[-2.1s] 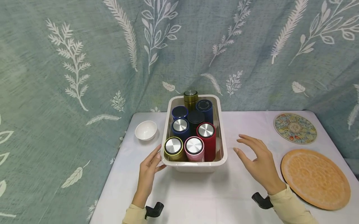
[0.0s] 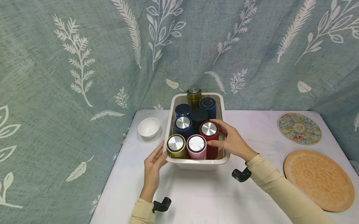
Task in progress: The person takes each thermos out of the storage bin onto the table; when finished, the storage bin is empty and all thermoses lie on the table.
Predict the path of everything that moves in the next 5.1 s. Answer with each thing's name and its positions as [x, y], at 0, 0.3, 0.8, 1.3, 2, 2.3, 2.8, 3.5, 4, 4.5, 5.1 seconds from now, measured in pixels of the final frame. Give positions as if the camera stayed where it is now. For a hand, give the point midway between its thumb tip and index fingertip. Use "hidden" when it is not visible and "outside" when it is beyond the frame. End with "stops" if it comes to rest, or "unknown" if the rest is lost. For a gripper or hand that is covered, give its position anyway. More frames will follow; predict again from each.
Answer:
red thermos: [210, 141] [211, 141] [212, 141] [214, 140] [221, 128] [227, 123] [251, 113] [275, 120] [277, 122] [275, 119] [276, 118]
right hand: [201, 132] [202, 133] [202, 134] [205, 132] [217, 120] [227, 114] [253, 106] [274, 107] [279, 106] [276, 105] [279, 103]

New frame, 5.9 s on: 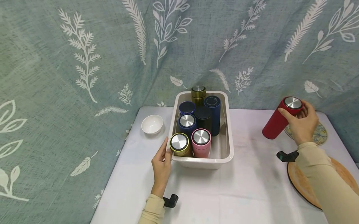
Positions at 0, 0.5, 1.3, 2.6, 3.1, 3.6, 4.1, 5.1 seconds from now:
right hand: [284, 103] [284, 103] [283, 100] [206, 136] [198, 140] [195, 139] stops

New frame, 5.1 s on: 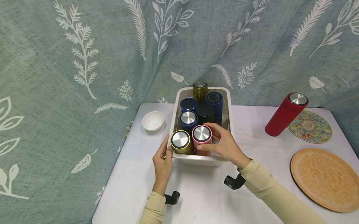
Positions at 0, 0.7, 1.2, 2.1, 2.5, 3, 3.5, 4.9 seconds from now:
pink thermos: [202, 140] [203, 141] [203, 141] [206, 140] [209, 137] [215, 130] [226, 117] [259, 109]
right hand: [194, 136] [194, 137] [194, 138] [198, 137] [202, 131] [210, 122] [224, 108] [261, 98]

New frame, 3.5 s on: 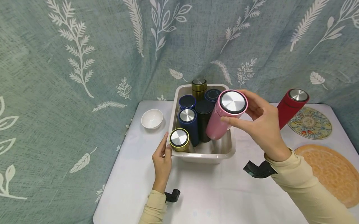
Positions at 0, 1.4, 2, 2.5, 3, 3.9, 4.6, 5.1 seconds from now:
pink thermos: [225, 115] [258, 106] [257, 117] [257, 118] [261, 116] [262, 113] stops
right hand: [224, 106] [261, 95] [256, 103] [256, 106] [260, 104] [261, 100] [261, 99] [265, 98]

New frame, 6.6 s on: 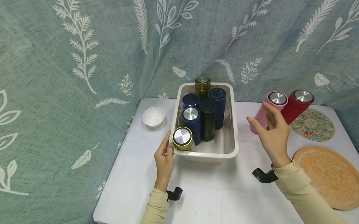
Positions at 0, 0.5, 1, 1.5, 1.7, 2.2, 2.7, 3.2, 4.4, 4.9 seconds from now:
olive-gold thermos: [183, 139] [183, 139] [183, 139] [183, 139] [183, 139] [183, 139] [183, 138] [182, 138] [186, 138] [192, 136]
right hand: [249, 111] [223, 127] [197, 142] [185, 143] [183, 142] [177, 138] [175, 138] [173, 138] [176, 138] [181, 136]

